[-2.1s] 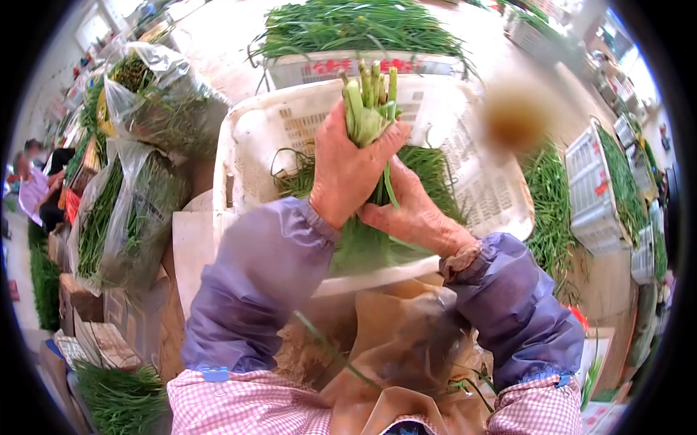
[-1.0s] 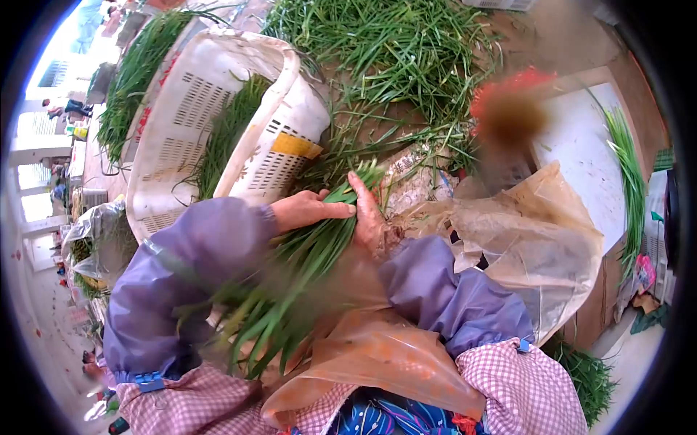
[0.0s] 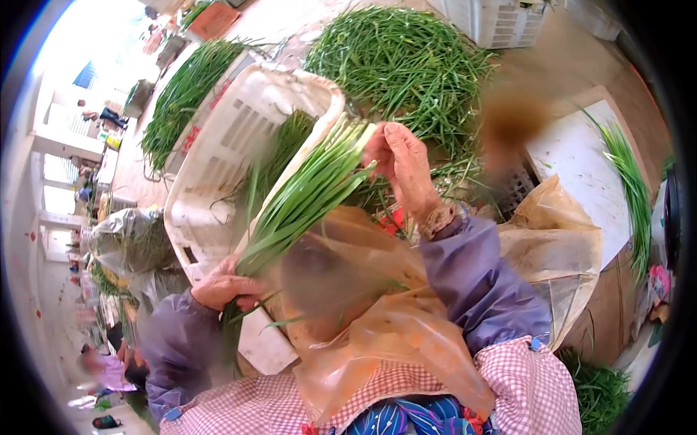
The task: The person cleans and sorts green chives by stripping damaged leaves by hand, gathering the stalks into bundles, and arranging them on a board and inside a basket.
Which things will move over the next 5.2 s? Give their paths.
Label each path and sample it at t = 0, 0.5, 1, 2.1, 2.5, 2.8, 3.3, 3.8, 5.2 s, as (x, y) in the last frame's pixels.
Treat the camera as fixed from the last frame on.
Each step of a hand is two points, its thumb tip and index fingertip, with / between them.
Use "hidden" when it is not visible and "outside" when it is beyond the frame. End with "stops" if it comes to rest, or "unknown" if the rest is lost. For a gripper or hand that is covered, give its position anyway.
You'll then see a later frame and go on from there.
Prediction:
small bunch of green chives: (289, 212) (270, 252) (270, 257) (270, 265) (275, 263) (282, 260) (293, 260) (293, 257) (306, 262)
left hand: (266, 288)/(272, 264) (266, 316)/(273, 292) (269, 317)/(283, 300) (277, 316)/(284, 302) (290, 316)/(288, 290) (292, 320)/(289, 287) (299, 321)/(292, 292) stops
right hand: (389, 127)/(373, 132) (304, 206)/(312, 197) (378, 161)/(379, 152) (355, 228)/(346, 220) (290, 263)/(281, 257) (301, 268)/(302, 261) (302, 246)/(307, 251) (322, 239)/(313, 235) (357, 151)/(348, 144)

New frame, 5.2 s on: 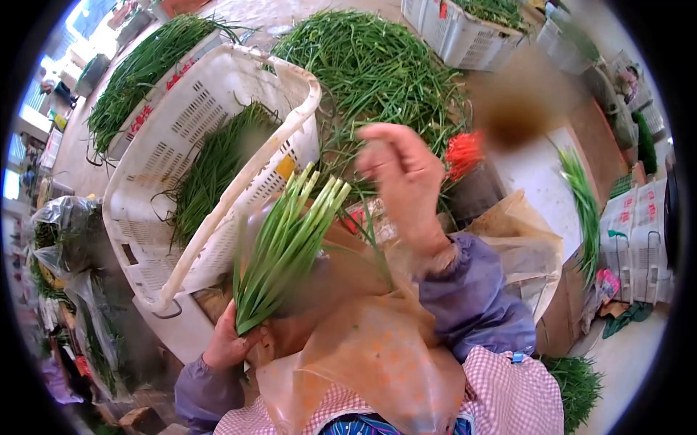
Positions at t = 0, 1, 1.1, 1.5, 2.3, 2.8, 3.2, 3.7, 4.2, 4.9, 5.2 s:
small bunch of green chives: (272, 266) (266, 262) (259, 267) (254, 258) (215, 214) (231, 179) (227, 175) (240, 157) (269, 147) (275, 163) (286, 184)
thin bundle of trimmed chives: (586, 207) (586, 207) (586, 207) (586, 207) (586, 207) (586, 207) (586, 207) (586, 207) (586, 207) (584, 173) (576, 166)
single chive stalk: hidden hidden hidden (418, 211) (325, 245) (400, 167) hidden hidden hidden hidden hidden
left hand: (268, 333)/(257, 297) (260, 335)/(253, 305) (258, 336)/(249, 309) (253, 327)/(253, 311) (245, 251)/(256, 244) (258, 240)/(268, 229) (217, 243)/(241, 236) (252, 231)/(252, 224) (277, 213)/(276, 214) (277, 218)/(276, 216) (284, 239)/(278, 235)
right hand: (370, 144)/(360, 135) (331, 257)/(316, 220) (336, 262)/(321, 227) (442, 157)/(440, 159) (359, 244)/(366, 250) (405, 196)/(399, 191) (601, 175)/(600, 173) (572, 186)/(568, 176) (625, 208)/(626, 205) (586, 172)/(594, 165) (534, 131)/(534, 126)

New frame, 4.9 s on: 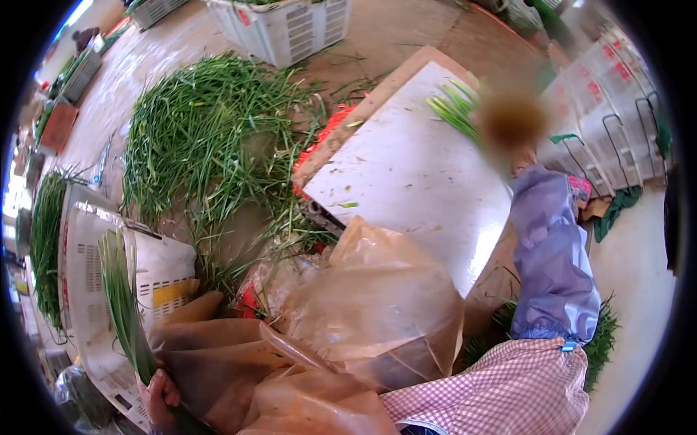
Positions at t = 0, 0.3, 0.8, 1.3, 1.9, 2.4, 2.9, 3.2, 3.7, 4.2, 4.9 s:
small bunch of green chives: (131, 332) (150, 336) (151, 342) (148, 333) (144, 322) (148, 328) (152, 330) (134, 346) (180, 388) (185, 411) (188, 397)
thin bundle of trimmed chives: (470, 122) (459, 113) (459, 113) (459, 113) (480, 121) (481, 125) (449, 164) (414, 181) (424, 249) stops
red plastic tie strip: hidden hidden hidden (232, 103) (414, 186) stops
left hand: (154, 372)/(156, 367) (168, 384)/(166, 378) (173, 390)/(171, 383) (173, 381)/(171, 374) (171, 371)/(169, 364) (167, 372)/(166, 367) (176, 383)/(173, 378) (166, 395)/(158, 388) (191, 426)/(171, 406) outside/(140, 384) (213, 423)/(202, 399)
right hand: (482, 109)/(490, 91) (366, 108)/(365, 99) (317, 145)/(322, 138) (394, 4)/(390, 13) (471, 141)/(487, 100) (482, 139)/(489, 117) (424, 163)/(419, 132) (342, 187)/(331, 153) (153, 321)/(151, 316) (148, 347)/(143, 348) (180, 380)/(159, 366)

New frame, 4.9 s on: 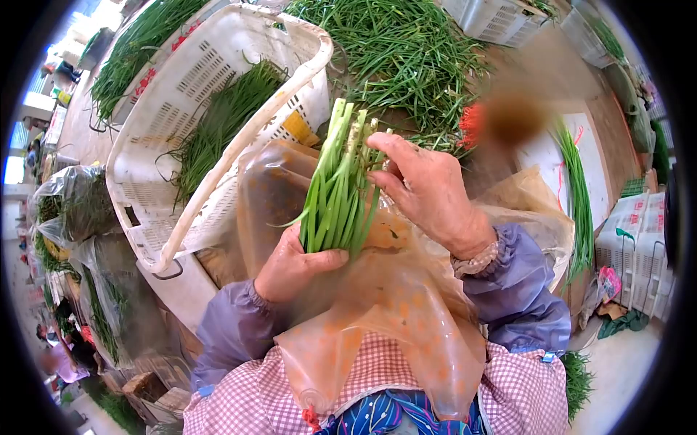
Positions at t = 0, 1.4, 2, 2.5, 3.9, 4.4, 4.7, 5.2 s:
small bunch of green chives: (335, 212) (310, 212) (338, 213) (416, 149) (480, 161) (474, 169) (504, 118) (626, 183)
left hand: (347, 259)/(354, 223) (318, 251)/(329, 211) (341, 261)/(359, 228) (327, 262)/(346, 210) (519, 157)/(514, 108) (500, 167)/(507, 152) (518, 84)/(515, 74) (511, 162)/(513, 145)
right hand: (376, 178)/(373, 147) (428, 153)/(426, 139) (360, 121)/(331, 111) (546, 58)/(533, 53) (520, 80)/(516, 75) (551, 92)/(534, 58) (482, 147)/(542, 94) (612, 156)/(615, 134)

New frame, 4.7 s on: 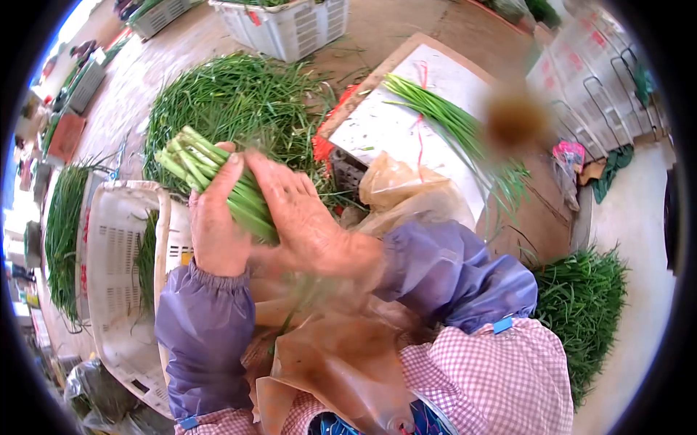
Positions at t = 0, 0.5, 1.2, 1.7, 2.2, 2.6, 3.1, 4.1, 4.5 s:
small bunch of green chives: (245, 201) (478, 84) hidden hidden hidden hidden hidden hidden hidden
thick bunch of green chives: hidden hidden hidden (209, 325) (209, 325) (206, 330) (154, 288) (149, 288) (125, 244)
left hand: (233, 158)/(237, 142) (299, 214)/(303, 187) (129, 382)/(120, 376) (167, 405)/(156, 403) (166, 406)/(158, 403) (166, 406)/(159, 404) (159, 381)/(136, 371) (140, 287)/(127, 277) (189, 319)/(173, 301)
right hand: (254, 235)/(256, 143) (438, 75)/(428, 47) (196, 189)/(180, 180) (177, 336)/(168, 335) (201, 335)/(183, 349) (194, 335)/(187, 336) (148, 297)/(140, 294) (129, 307)/(114, 286) (85, 224)/(85, 220)

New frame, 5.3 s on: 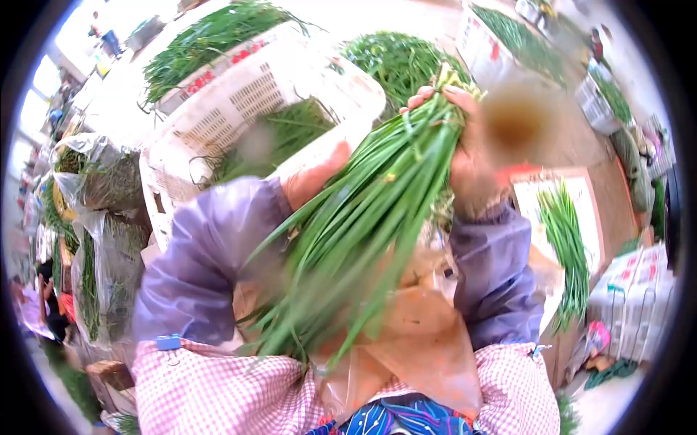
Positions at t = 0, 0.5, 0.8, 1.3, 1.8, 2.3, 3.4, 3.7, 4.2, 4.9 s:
thick bunch of green chives: (376, 201) (398, 221) (387, 215) (377, 200) (345, 186) (316, 208) (328, 214) (320, 217) (326, 211) (324, 213)
left hand: (339, 133)/(385, 157) (408, 287)/(410, 243) (390, 273)/(395, 243) (390, 256)/(395, 244) (344, 284)/(350, 262) (307, 297)/(311, 278) (312, 300)/(315, 278) (312, 302)/(317, 279) (309, 300)/(312, 281) (296, 300)/(300, 284)
right hand: (452, 89)/(435, 88) (443, 132)/(444, 133) (447, 164)/(422, 157) (404, 181)/(410, 169) (397, 184)/(399, 163) (378, 180)/(399, 158) (410, 165)/(416, 145) (372, 204)/(372, 197) (464, 158)/(462, 140) (421, 167)/(414, 165)

